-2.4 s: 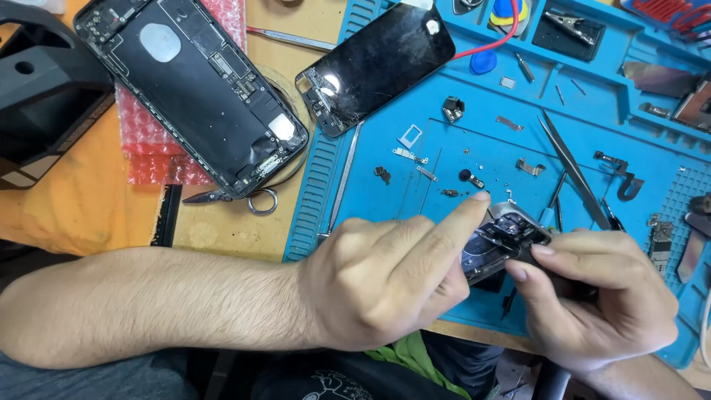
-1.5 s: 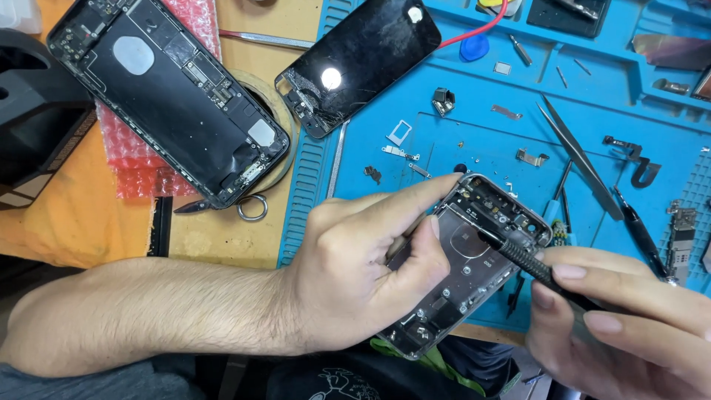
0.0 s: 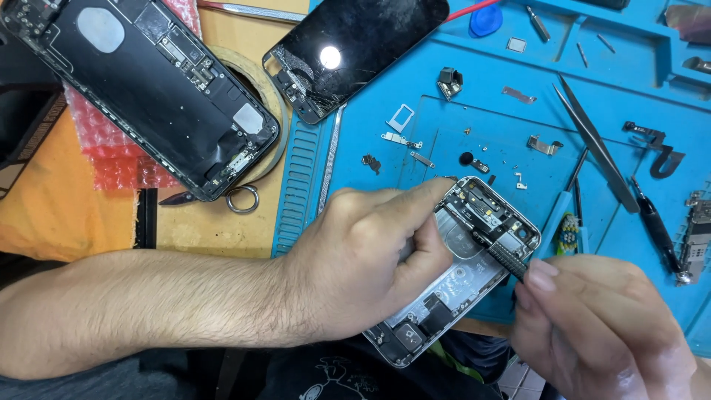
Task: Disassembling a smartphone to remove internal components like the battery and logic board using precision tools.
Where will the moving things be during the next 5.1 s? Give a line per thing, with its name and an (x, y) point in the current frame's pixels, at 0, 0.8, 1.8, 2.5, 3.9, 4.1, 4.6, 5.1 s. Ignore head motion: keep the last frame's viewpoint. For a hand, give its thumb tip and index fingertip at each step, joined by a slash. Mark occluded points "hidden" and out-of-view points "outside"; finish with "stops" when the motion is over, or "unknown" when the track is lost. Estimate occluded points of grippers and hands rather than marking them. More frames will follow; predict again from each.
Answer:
silver phone rear housing: (450, 271) (458, 271) (461, 274) (457, 274) (467, 268) (464, 270) (463, 262) (451, 254)
black precision screwdriver: (515, 267) (527, 266) (528, 269) (523, 263) (567, 255) (561, 258) (552, 263) (521, 246)
left hand: (426, 219)/(453, 186) (433, 212)/(460, 179) (435, 221)/(461, 183) (434, 224)/(460, 187) (437, 239)/(469, 183) (431, 231)/(461, 177) (446, 233)/(465, 180) (440, 220)/(462, 162)
right hand: (526, 292)/(546, 280) (537, 270)/(563, 272) (543, 275)/(575, 278) (538, 300)/(547, 271) (565, 266)/(586, 246) (560, 271)/(584, 245) (557, 280)/(569, 251) (532, 256)/(539, 247)

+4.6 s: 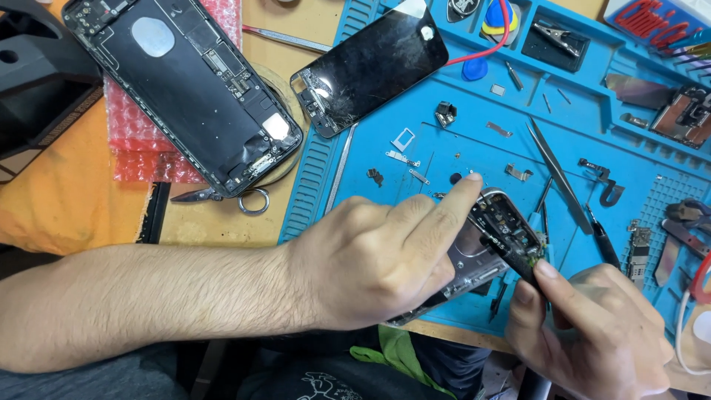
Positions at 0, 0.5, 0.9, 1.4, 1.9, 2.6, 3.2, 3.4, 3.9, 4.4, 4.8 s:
silver phone rear housing: (461, 256) (448, 252) (445, 249) (436, 180) (438, 182) (442, 183) (446, 179) (447, 176) stops
black precision screwdriver: (527, 270) (504, 251) (520, 257) (556, 208) (532, 212) (528, 214) (620, 178) (623, 170) (582, 178) (564, 173) (560, 172)
left hand: (447, 233)/(465, 188) (438, 224)/(460, 175) (431, 218)/(454, 169) (389, 130)/(426, 88) (386, 133)/(425, 91) (388, 134)/(427, 91) (391, 132)/(432, 86) (393, 128)/(432, 85) (389, 121)/(429, 78) (394, 124)/(431, 77) (397, 126)/(431, 82)
right hand: (530, 285)/(541, 259) (512, 259)/(518, 251) (526, 263)/(533, 248) (557, 205)/(553, 197) (539, 207)/(504, 167) (543, 224)/(512, 167) (606, 180)/(633, 165) (633, 176)/(637, 168) (598, 180)/(635, 197) (569, 172)/(605, 185) (563, 172)/(600, 186)

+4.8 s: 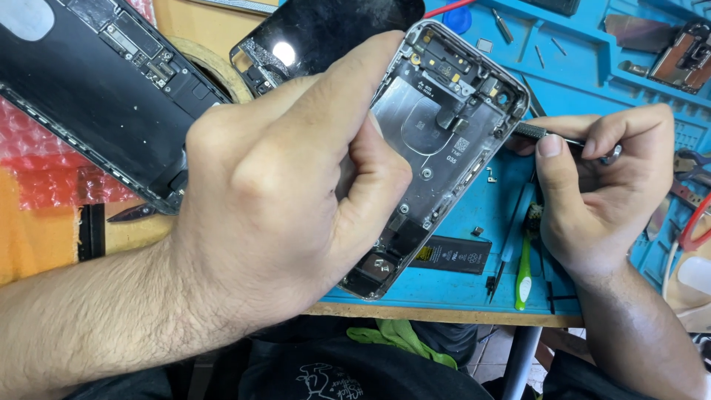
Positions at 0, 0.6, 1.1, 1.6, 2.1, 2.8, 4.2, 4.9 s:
silver phone rear housing: (420, 161) (413, 158) (407, 179) (419, 223) (424, 225) (422, 225) (440, 232) (447, 239)
black precision screwdriver: (550, 137) (549, 134) (616, 159) (529, 228) (510, 236) (505, 231) (503, 222) (514, 223)
left hand: (353, 106)/(390, 42) (348, 106)/(386, 37) (365, 127)/(399, 83) (390, 177)/(422, 128) (395, 180)/(420, 121) (400, 183)/(425, 124) (408, 214)/(445, 151) (404, 226)/(452, 161)
right hand: (554, 136)/(596, 149) (564, 137)/(605, 148) (651, 175)/(673, 185) (551, 253)/(550, 236) (528, 263)/(538, 254) (526, 249)/(540, 256) (526, 229)/(529, 207) (502, 233)/(518, 226)

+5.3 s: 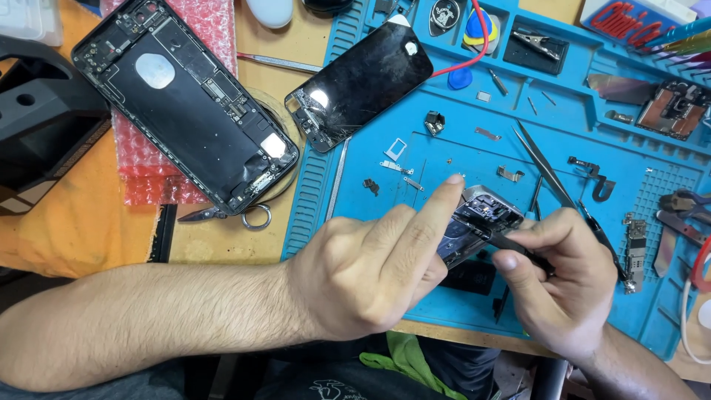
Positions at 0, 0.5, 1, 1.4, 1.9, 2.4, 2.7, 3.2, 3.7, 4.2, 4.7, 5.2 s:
silver phone rear housing: (449, 242) (451, 245) (453, 246) (452, 248) (451, 246) (456, 249) (454, 250) (454, 250) (455, 252) (457, 253) stops
black precision screwdriver: (513, 247) (505, 247) (503, 250) (502, 251) (499, 250) (500, 254) (498, 254) (501, 254) (495, 255) (497, 255) (492, 256) (499, 258)
left hand: (413, 232)/(451, 183) (418, 238)/(457, 190) (424, 241)/(454, 195) (423, 237)/(461, 194) (425, 232)/(461, 190) (418, 233)/(464, 191) (422, 235)/(459, 194) (422, 237)/(464, 195) (426, 238)/(461, 195) (421, 236)/(465, 195) (433, 243)/(462, 197) (425, 237)/(465, 197)
right hand: (505, 255)/(515, 248) (513, 252)/(511, 257) (514, 252)/(492, 261) (515, 249)/(513, 268) (495, 254)/(510, 268) (493, 261)/(513, 268) (501, 255)/(510, 270) (494, 260)/(502, 260) (504, 255)/(494, 273) (499, 261)/(513, 277) (507, 251)/(482, 275) (498, 267)/(500, 276)

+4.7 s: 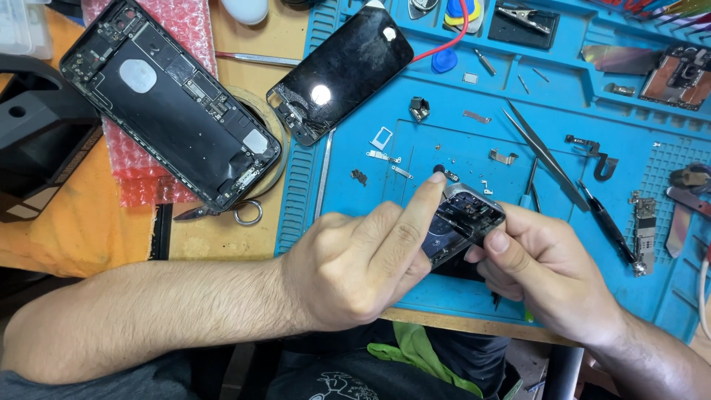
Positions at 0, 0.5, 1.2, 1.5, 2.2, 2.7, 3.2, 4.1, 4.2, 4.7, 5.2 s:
silver phone rear housing: (433, 238) (435, 239) (434, 240) (433, 240) (429, 241) (439, 278) (439, 282) (445, 277) (445, 277) (444, 277) (437, 277)
black precision screwdriver: (481, 240) (487, 242) (482, 238) (481, 239) (527, 226) (589, 192) (597, 197) (587, 204) (588, 204) (575, 195) (575, 195)
small thin metal bracket: hidden hidden hidden hidden hidden hidden hidden (460, 234) (459, 234) (439, 223) (438, 227)
left hand: (411, 228)/(435, 180) (401, 223)/(437, 179) (395, 220)/(439, 180) (392, 220)/(437, 181) (403, 205)/(427, 164) (426, 227)/(481, 209) (426, 239)/(470, 183) (424, 213)/(408, 233) (411, 212)/(396, 242) (421, 221)/(407, 232) (415, 217)/(383, 250)
right hand: (494, 234)/(473, 260) (484, 251)/(489, 261) (491, 245)/(477, 261) (493, 236)/(479, 272) (546, 240)/(541, 273) (495, 295)/(542, 232) (493, 308)/(544, 236) (495, 319)/(550, 233) (496, 317)/(550, 234) (500, 305)/(544, 228) (490, 306)/(539, 232)

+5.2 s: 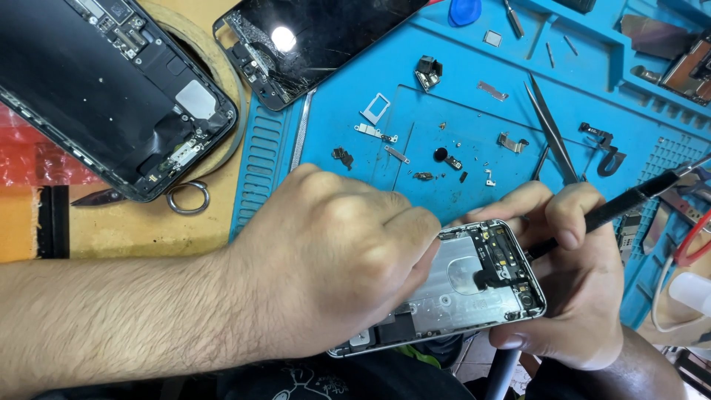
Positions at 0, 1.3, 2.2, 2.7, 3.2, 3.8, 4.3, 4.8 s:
small thin metal bracket: (448, 234) (446, 239) (443, 238) (447, 221) (460, 222) (438, 198) (439, 217) (436, 212)
left hand: (415, 218)/(374, 262) (395, 216)/(363, 262) (408, 249)/(409, 256) (411, 216)/(407, 231) (423, 231)/(418, 238) (403, 198)/(400, 208) (412, 218)/(405, 227) (408, 212)/(402, 218)
right hand: (499, 331)/(562, 243) (500, 328)/(559, 242) (511, 330)/(559, 240) (512, 329)/(562, 241) (513, 331)/(564, 242) (516, 334)/(569, 242) (521, 332)/(570, 239) (518, 329)/(569, 240)

